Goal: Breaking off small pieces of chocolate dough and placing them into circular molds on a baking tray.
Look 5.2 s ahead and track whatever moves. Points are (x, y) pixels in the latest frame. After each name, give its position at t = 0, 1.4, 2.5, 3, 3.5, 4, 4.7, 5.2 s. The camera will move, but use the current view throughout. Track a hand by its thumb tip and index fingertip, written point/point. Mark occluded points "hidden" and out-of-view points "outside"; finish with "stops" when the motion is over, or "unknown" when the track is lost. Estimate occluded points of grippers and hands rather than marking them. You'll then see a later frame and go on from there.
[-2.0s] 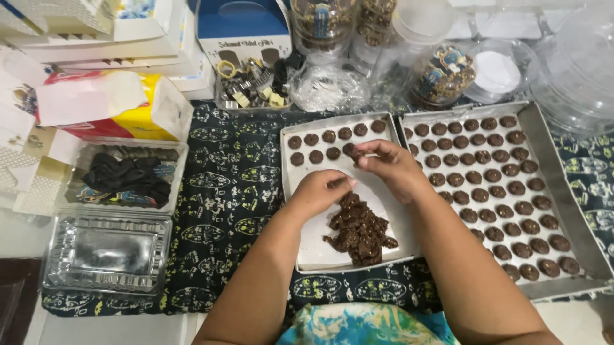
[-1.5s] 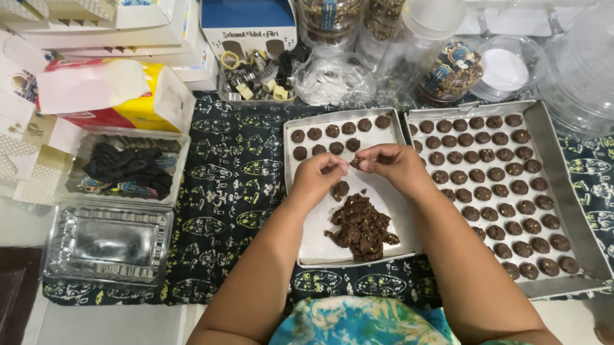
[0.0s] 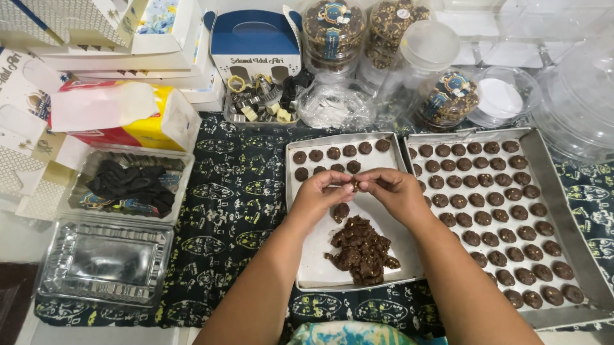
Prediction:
small round piece of chocolate dough: (354, 184) (352, 183) (343, 177) (356, 184) (353, 186) stops
left hand: (352, 186)/(350, 177) (353, 187)/(351, 175) (338, 172)/(342, 168) (352, 184)/(352, 176) (353, 191)/(349, 178) (351, 187)/(350, 184) stops
right hand: (359, 184)/(359, 177) (353, 194)/(355, 175) (359, 196)/(354, 194) (351, 200)/(355, 180) (352, 195)/(353, 178) stops

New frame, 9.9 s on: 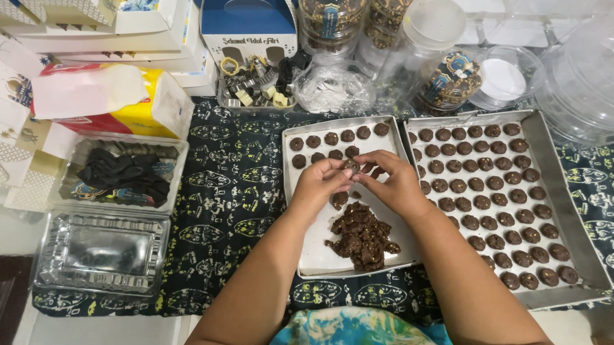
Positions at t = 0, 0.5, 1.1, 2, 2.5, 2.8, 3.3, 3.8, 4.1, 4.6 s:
small round piece of chocolate dough: (351, 168) (355, 170) (355, 171) (357, 165) (357, 170) (355, 171) (378, 149) (373, 150) (367, 151) (367, 152)
left hand: (351, 172)/(350, 165) (354, 174)/(353, 167) (350, 172)/(347, 158) (350, 174)/(343, 152) (352, 175)/(344, 158) (352, 176)/(346, 159) (330, 162)/(327, 149) (314, 156)/(311, 145) stops
right hand: (354, 176)/(356, 157) (349, 181)/(350, 159) (360, 174)/(359, 161) (359, 176)/(359, 154) (354, 182)/(354, 161) (356, 178)/(355, 164) (381, 156)/(383, 141) (376, 154)/(375, 137) (370, 152)/(369, 142) (389, 148)/(383, 143)

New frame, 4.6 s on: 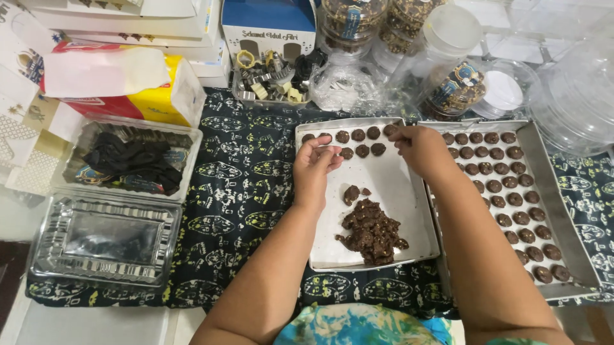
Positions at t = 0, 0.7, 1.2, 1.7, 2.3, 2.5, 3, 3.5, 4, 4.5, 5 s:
small lump of chocolate dough: (351, 195) (351, 195) (351, 195) (351, 195) (351, 187) (360, 168) (360, 165) (364, 161) (380, 151) (365, 159) (364, 160)
small scrap of chocolate dough: hidden hidden hidden hidden hidden hidden hidden (357, 166) (361, 192) (356, 196) (356, 196)
left hand: (331, 150)/(328, 140) (331, 149)/(328, 140) (332, 149)/(329, 139) (330, 151)/(327, 140) (337, 152)/(333, 143) (351, 157)/(352, 150) (360, 163)/(359, 154) (355, 160)/(359, 154) (365, 181)/(369, 178) (367, 164)/(361, 152) (364, 160)/(361, 151)
right hand: (399, 147)/(394, 142) (379, 158)/(382, 141) (376, 153)/(377, 140) (370, 172)/(365, 161) (353, 197)/(348, 182) (359, 174)/(363, 153) (362, 166)/(364, 156) (376, 158)/(373, 147) (384, 150)/(382, 140) (369, 162)/(369, 149) (368, 163)/(367, 143)

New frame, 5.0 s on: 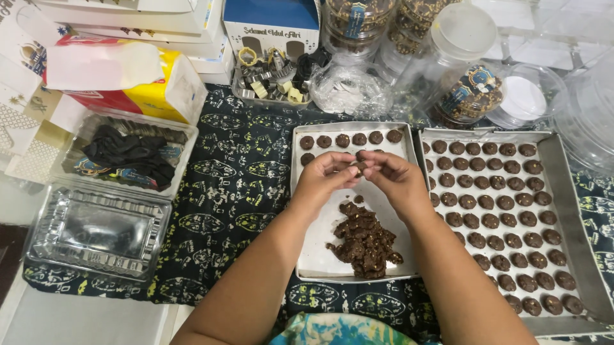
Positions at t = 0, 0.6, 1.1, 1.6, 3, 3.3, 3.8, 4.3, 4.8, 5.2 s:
right hand: (361, 172)/(362, 152) (358, 175)/(362, 162) (359, 172)/(362, 157) (360, 170)/(363, 157) (358, 173)/(360, 165) (357, 176)/(358, 162) (360, 170)/(364, 158) (360, 171)/(363, 160) (352, 180)/(357, 160) (353, 181)/(357, 162)

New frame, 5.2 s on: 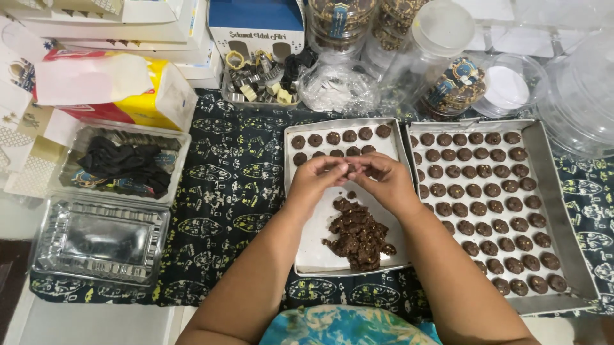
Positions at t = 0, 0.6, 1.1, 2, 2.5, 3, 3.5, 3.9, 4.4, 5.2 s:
left hand: (347, 166)/(346, 161) (348, 168)/(347, 161) (348, 165)/(346, 161) (349, 166)/(348, 162) (344, 161)/(345, 160) (345, 160)/(347, 158) (346, 165)/(346, 156) (349, 170)/(345, 152) (350, 170)/(345, 152) (342, 165)/(339, 148)
right hand: (347, 176)/(349, 157) (347, 173)/(348, 157) (349, 171)/(350, 157) (354, 164)/(351, 154) (350, 170)/(353, 155) (349, 172)/(353, 153) (352, 171)/(350, 157) (352, 168)/(354, 151) (350, 171)/(354, 154) (362, 163)/(358, 152)

